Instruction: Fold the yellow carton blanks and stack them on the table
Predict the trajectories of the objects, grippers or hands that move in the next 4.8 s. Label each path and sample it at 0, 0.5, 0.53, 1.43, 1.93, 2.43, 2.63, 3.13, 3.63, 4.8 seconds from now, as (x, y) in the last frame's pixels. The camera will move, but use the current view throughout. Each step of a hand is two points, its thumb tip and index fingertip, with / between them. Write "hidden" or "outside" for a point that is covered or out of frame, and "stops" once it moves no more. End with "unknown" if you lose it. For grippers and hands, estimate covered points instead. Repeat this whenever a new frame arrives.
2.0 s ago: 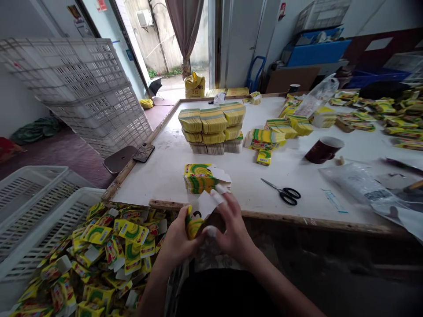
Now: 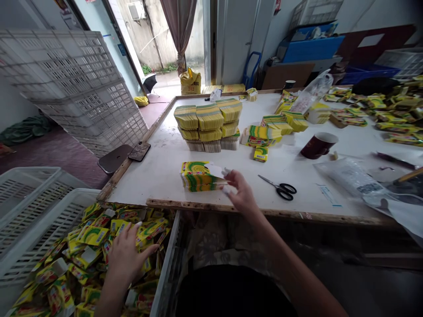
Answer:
small stack of flat yellow carton blanks: (204, 176) (202, 176) (203, 176) (199, 189) stops
yellow carton: hidden hidden hidden (202, 180) (205, 177) (208, 175) (217, 168) (176, 220) (179, 224) (191, 213)
left hand: (158, 237)/(146, 223) (179, 168)/(177, 168) (181, 166)/(181, 168) (174, 188)/(171, 183) (156, 232)/(143, 224) (127, 248)/(122, 249) (121, 250)/(119, 243) (162, 217)/(181, 206) (170, 229)/(185, 210) (183, 211)/(187, 207)

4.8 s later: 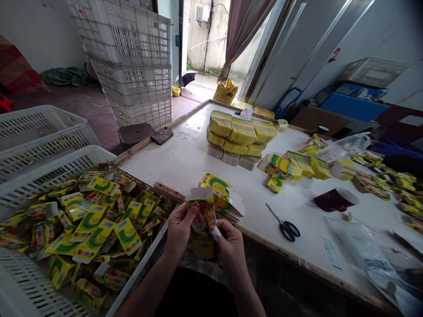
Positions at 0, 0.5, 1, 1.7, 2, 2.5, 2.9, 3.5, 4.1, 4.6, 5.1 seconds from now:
yellow carton: (202, 211) (202, 215) (213, 227) (211, 225) (205, 228) (145, 188) hidden hidden hidden hidden hidden
yellow carton: hidden hidden hidden hidden hidden (218, 185) (219, 184) (196, 219) (191, 220) (195, 216) (196, 236)
left hand: (197, 207)/(199, 204) (187, 203)/(196, 195) (211, 248)/(212, 215) (200, 237)/(205, 213) (198, 240)/(205, 216) (158, 204)/(167, 200) (194, 214)/(196, 210) (199, 218)/(203, 204) (191, 211)/(200, 209) (193, 212)/(197, 207) (182, 223)/(194, 196)
right hand: (212, 225)/(211, 229) (223, 227)/(217, 227) unknown

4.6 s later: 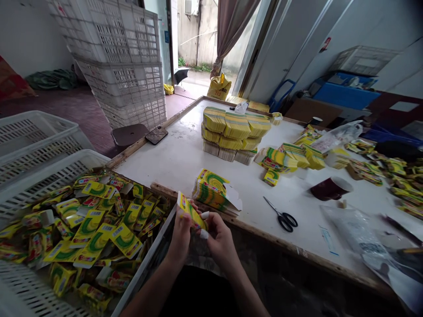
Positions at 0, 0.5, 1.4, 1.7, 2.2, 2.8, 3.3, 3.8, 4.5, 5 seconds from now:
yellow carton: (192, 214) (193, 234) (206, 231) (203, 226) (199, 217) hidden hidden hidden hidden hidden
yellow carton: hidden hidden hidden hidden hidden (215, 177) (191, 221) (190, 218) (208, 229) (215, 238)
left hand: (188, 211)/(194, 206) (177, 223)/(189, 194) (206, 240)/(207, 211) (201, 236)/(202, 215) (195, 226)/(189, 204) (189, 212)/(192, 209) (194, 219)/(198, 202) (190, 212)/(195, 208) (210, 252)/(209, 220) (205, 255)/(214, 226)
right hand: (198, 231)/(200, 221) (217, 232)/(207, 234) (210, 236)/(206, 212) (214, 232)/(206, 215) (211, 227)/(220, 204) (227, 193)/(228, 182) (204, 231)/(210, 223) (190, 241)/(198, 222) (216, 235)/(220, 212) (218, 228)/(212, 209)

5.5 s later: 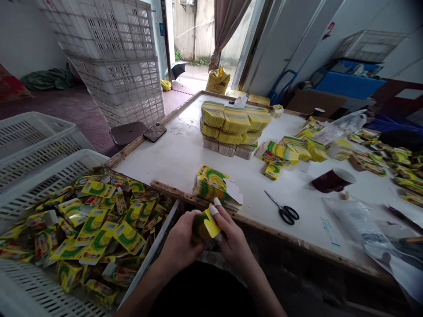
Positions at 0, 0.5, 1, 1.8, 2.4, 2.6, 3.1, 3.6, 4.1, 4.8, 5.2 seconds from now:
yellow carton: (207, 225) (201, 225) (146, 205) (117, 204) stops
yellow carton: hidden hidden hidden (189, 217) (186, 213) (194, 209) (201, 227) (210, 229) (201, 225) (144, 196) hidden
left hand: (198, 239)/(202, 214) (202, 238)/(204, 214) (151, 210)/(157, 196) (193, 212)/(199, 200) unknown
right hand: (217, 230)/(210, 206) (211, 235)/(203, 224) (216, 205)/(221, 190) (206, 226)/(208, 215) (188, 239)/(197, 219) (200, 225)/(202, 221) (209, 234)/(203, 226) (208, 227)/(206, 203) (210, 231)/(202, 210) (220, 199)/(226, 184) (222, 191)/(226, 177)

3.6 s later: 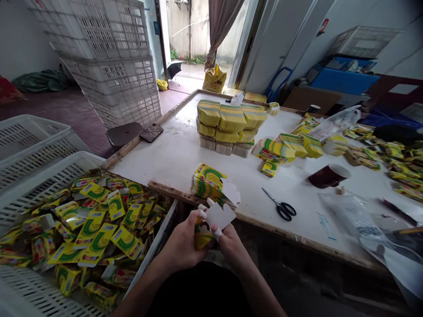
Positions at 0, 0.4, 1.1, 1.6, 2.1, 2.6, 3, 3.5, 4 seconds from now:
yellow carton: (209, 227) (200, 224) (142, 196) hidden hidden hidden hidden hidden hidden
yellow carton: hidden hidden (212, 175) (210, 173) (185, 218) (186, 210) (190, 217) (208, 226) (209, 227)
left hand: (205, 245)/(206, 218) (197, 236)/(198, 212) (136, 210)/(152, 200) (180, 210)/(186, 205) (184, 215)/(191, 202) unknown
right hand: (206, 226)/(204, 202) (209, 230)/(200, 209) (218, 197)/(224, 183) (220, 190)/(224, 176) (193, 231)/(203, 217) (191, 232)/(196, 214) (210, 224)/(204, 224) (212, 218)/(219, 197) (207, 220)/(220, 202)

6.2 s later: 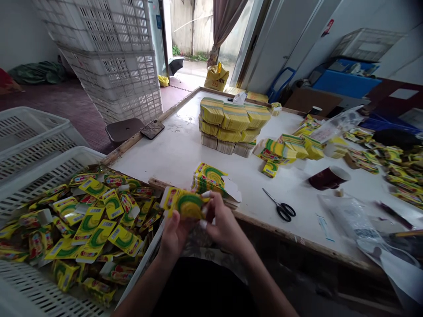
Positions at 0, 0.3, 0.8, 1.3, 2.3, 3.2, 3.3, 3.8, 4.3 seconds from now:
yellow carton: (185, 204) (174, 216) (189, 213) (198, 210) (197, 210) (205, 220) (211, 229) (203, 224) (201, 223)
left hand: (175, 207)/(187, 199) (167, 205)/(180, 202) (191, 210)/(189, 202) (188, 207)/(192, 199) (191, 207)/(189, 203) (206, 239)/(204, 208) (205, 243)/(206, 210) (201, 235)/(203, 207) (196, 234)/(200, 211)
right hand: (204, 219)/(204, 196) (181, 252)/(188, 217) (190, 234)/(195, 214) (200, 220)/(200, 207) (205, 217)/(201, 216) (217, 221)/(220, 201) (214, 218)/(206, 209) (206, 230)/(203, 207) (207, 234)/(201, 224)

